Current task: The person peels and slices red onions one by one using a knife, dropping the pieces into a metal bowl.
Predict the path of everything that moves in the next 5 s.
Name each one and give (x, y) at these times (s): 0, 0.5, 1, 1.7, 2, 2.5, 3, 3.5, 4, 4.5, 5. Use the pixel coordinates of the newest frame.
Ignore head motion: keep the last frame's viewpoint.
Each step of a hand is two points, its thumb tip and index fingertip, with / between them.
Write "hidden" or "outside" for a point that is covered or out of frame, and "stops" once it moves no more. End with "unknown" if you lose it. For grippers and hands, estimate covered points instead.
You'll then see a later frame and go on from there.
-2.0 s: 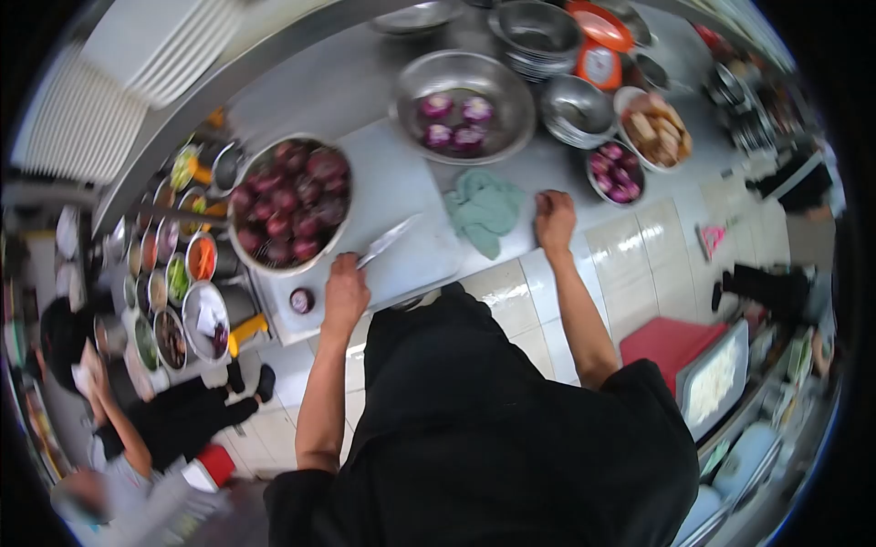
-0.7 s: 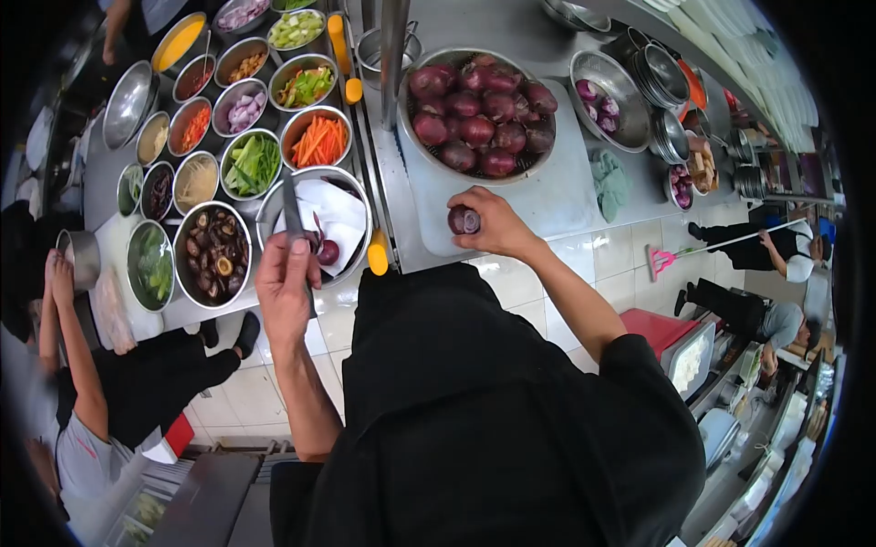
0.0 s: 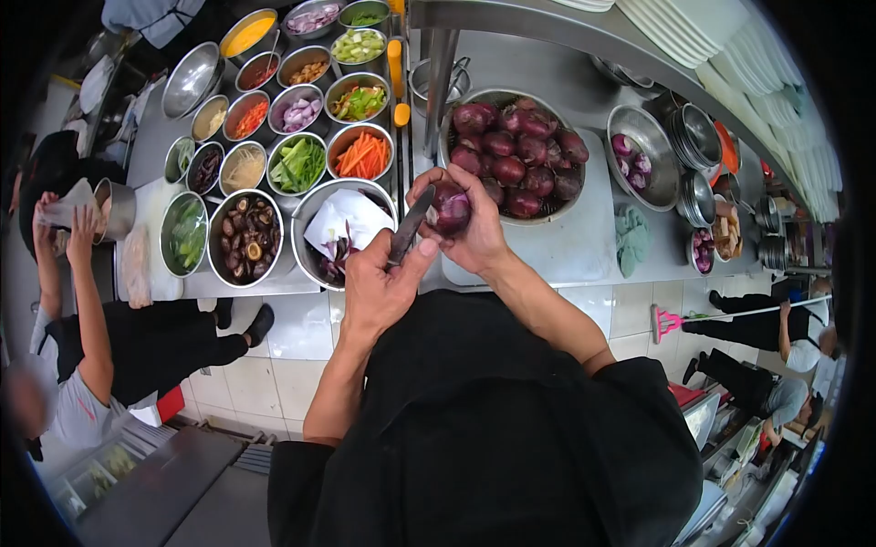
kitchen knife: (409, 227) (414, 239) (411, 228) (411, 242) (332, 230) (369, 232) (372, 218) (401, 242) (328, 227) (384, 223) (387, 219)
small red onion: (449, 209) (445, 217) (428, 237) (425, 198) (419, 203) (396, 223) (392, 230) (398, 197) (415, 197) (406, 215) (403, 224)
left hand: (429, 245)/(400, 266) (440, 254)/(403, 275) (422, 241)/(415, 264) (418, 256)/(400, 279) (340, 247)/(324, 257) (398, 250)/(372, 267) (380, 229)/(377, 254) (406, 256)/(388, 277) (352, 245)/(329, 256) (413, 242)/(396, 242) (399, 231)/(389, 259)
right hand: (456, 166)/(422, 193) (452, 170)/(417, 202) (429, 194)/(403, 222) (447, 149)/(414, 182) (434, 153)/(402, 190) (399, 169)/(373, 205) (380, 192)/(371, 204) (406, 151)/(387, 184) (404, 159)/(394, 190) (391, 176)/(383, 205) (385, 184)/(380, 215)

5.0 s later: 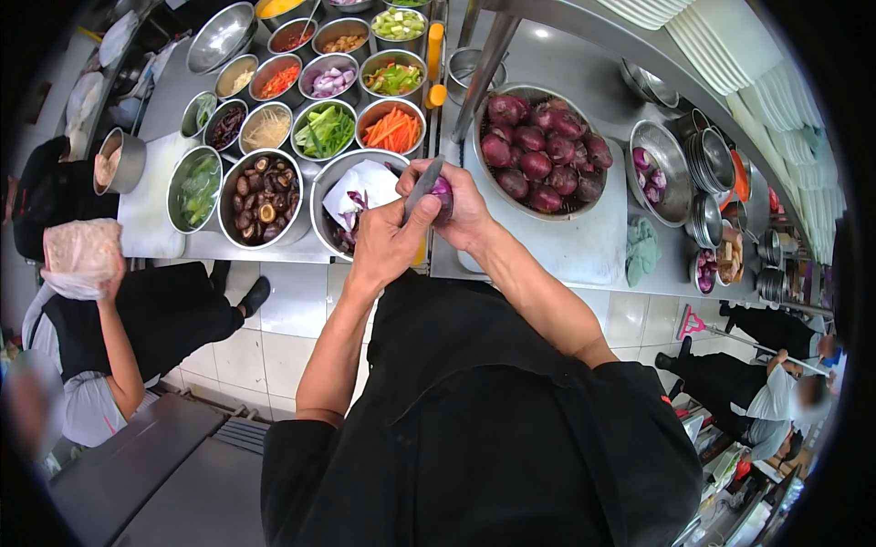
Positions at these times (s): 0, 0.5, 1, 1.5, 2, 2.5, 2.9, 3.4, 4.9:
kitchen knife: (422, 190) (415, 180) (397, 188) (447, 205) (364, 193) (398, 192) (403, 193) (407, 179) (388, 183)
small red onion: (437, 198) (436, 189) (434, 187) (430, 182) (444, 168) (432, 182) (427, 185) (421, 188) (418, 173)
left hand: (435, 203)/(416, 232) (427, 195)/(415, 221) (424, 200)/(414, 214) (455, 214)/(435, 232) (373, 210)/(350, 220) (428, 213)/(404, 221) (433, 209)/(412, 216) (419, 192)/(410, 220) (419, 202)/(404, 214)
right hand: (424, 156)/(415, 185) (443, 137)/(424, 166) (446, 134)/(423, 174) (450, 133)/(428, 173) (455, 127)/(433, 161) (425, 143)/(415, 160) (417, 151)/(407, 175) (422, 142)/(407, 169) (421, 136)/(401, 157)

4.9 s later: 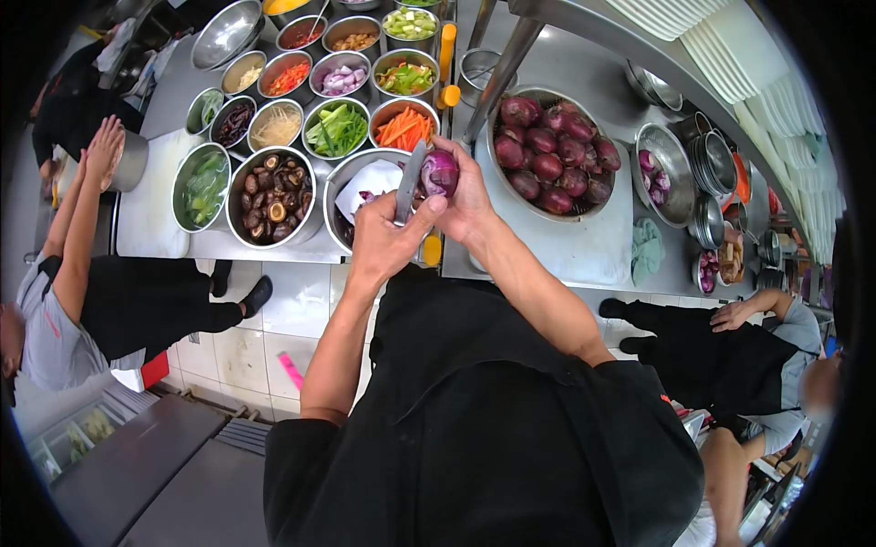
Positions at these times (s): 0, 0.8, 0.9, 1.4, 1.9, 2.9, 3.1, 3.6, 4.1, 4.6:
kitchen knife: (409, 183) (409, 167) (411, 169) (399, 159) (442, 182) (400, 179) (406, 180) (398, 174) (403, 183) (416, 190)
left hand: (443, 202)/(424, 214) (418, 181)/(409, 222) (420, 183)/(409, 217) (411, 176)/(406, 208) (446, 195)/(433, 213) (430, 203)/(412, 212) (442, 200)/(427, 198) (432, 194)/(405, 212) (427, 210)/(390, 217) (434, 212)/(389, 217)
right hand: (442, 137)/(421, 157) (442, 133)/(424, 161) (446, 131)/(425, 163) (457, 128)/(435, 160) (462, 128)/(437, 165) (457, 127)/(424, 146) (458, 128)/(433, 155) (452, 132)/(426, 146) (440, 141)/(420, 160) (423, 154)/(410, 180)

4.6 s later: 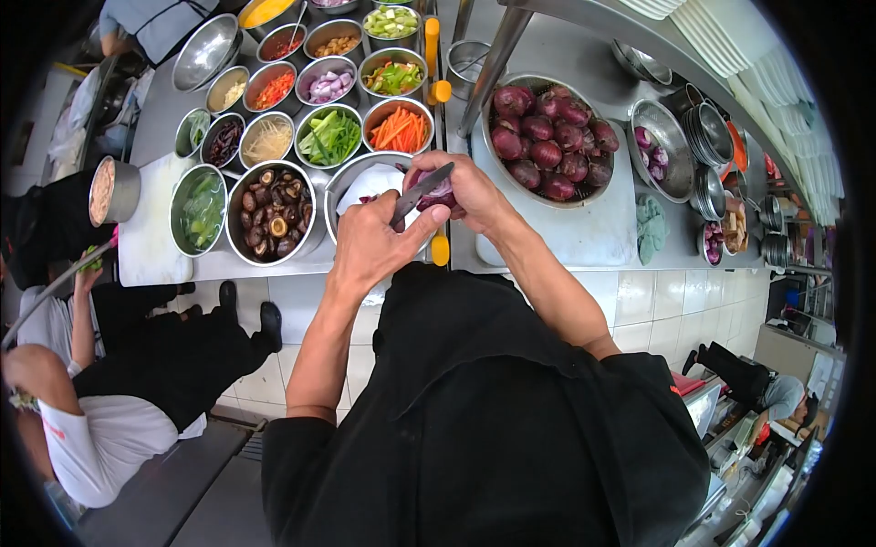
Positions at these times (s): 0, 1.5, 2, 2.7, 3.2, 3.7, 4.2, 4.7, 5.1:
kitchen knife: (419, 193) (431, 217) (380, 199) (379, 181) (403, 189) (397, 200) (377, 171) (330, 181) (343, 181)
small red onion: (434, 190) (420, 183) (431, 153) (621, 168) (672, 170) (659, 154) stops
large red onion: hidden hidden hidden hidden hidden hidden hidden (531, 102) (509, 130)
left hand: (440, 214)/(394, 223) (440, 229)/(405, 245) (390, 210)/(365, 235) (396, 199)/(378, 196) (412, 212)/(404, 212) (425, 212)/(398, 223) (391, 181)/(377, 205) (337, 194)/(330, 217) (369, 193)/(356, 214)
right hand: (422, 156)/(412, 184) (405, 146)/(402, 173) (449, 125)/(417, 149) (648, 157)/(641, 157) (676, 167)/(684, 161) (645, 131)/(649, 121) (598, 126)/(605, 99) (508, 112)/(503, 82) (538, 103)/(491, 108)

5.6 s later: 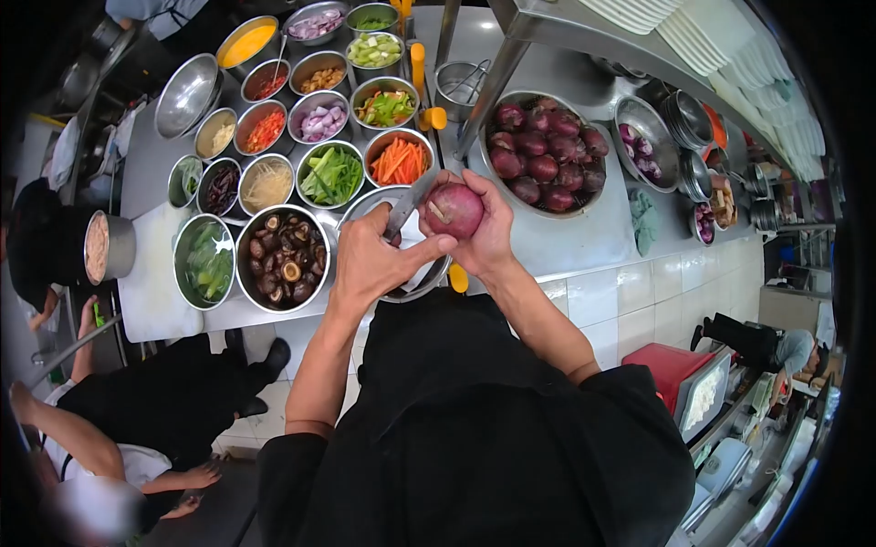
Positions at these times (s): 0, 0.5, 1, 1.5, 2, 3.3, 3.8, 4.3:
kitchen knife: (408, 204) (426, 204) (440, 227) (464, 237) (428, 219) (427, 219) (442, 208) (456, 232)
large red onion: (453, 212) (448, 219) (463, 227) (468, 225) (454, 212) (469, 203) (470, 214) (465, 230)
left hand: (450, 245)/(394, 240) (464, 247)/(403, 235) (474, 248)/(433, 242) (479, 246)/(443, 252) (446, 225)/(428, 238) (473, 242)/(413, 262) (487, 240)/(423, 249) (489, 258)/(432, 255)
right hand: (471, 174)/(435, 188) (452, 185)/(428, 192) (461, 196)/(440, 220) (466, 195)/(445, 218) (451, 182)/(440, 196) (476, 157)/(446, 188) (477, 176)/(452, 190) (459, 195)/(445, 224)

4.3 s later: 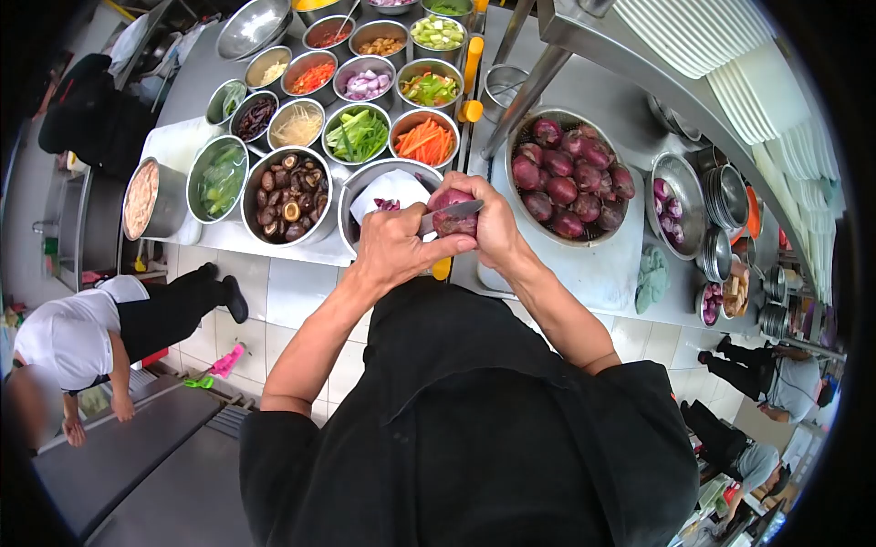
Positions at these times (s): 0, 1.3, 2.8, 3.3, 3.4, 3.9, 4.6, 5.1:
kitchen knife: (446, 215) (397, 194) (412, 204) (411, 201) (413, 199) (402, 181) (383, 196) (410, 200)
large red onion: (454, 215) (422, 194) (442, 187) (433, 189) (426, 196) (428, 191) (453, 179) (435, 194)
left hand: (470, 249)/(418, 231) (407, 201)/(401, 212) (442, 223)/(412, 232) (434, 215)/(419, 218) (432, 208)/(422, 215) (413, 196)/(415, 220) (389, 221)/(368, 229) (440, 223)/(410, 235)
right hand: (458, 179)/(437, 203) (431, 158)/(423, 177) (472, 151)/(421, 167) (463, 153)/(408, 172) (458, 156)/(406, 176) (449, 158)/(428, 164) (475, 146)/(442, 160) (452, 151)/(417, 169)

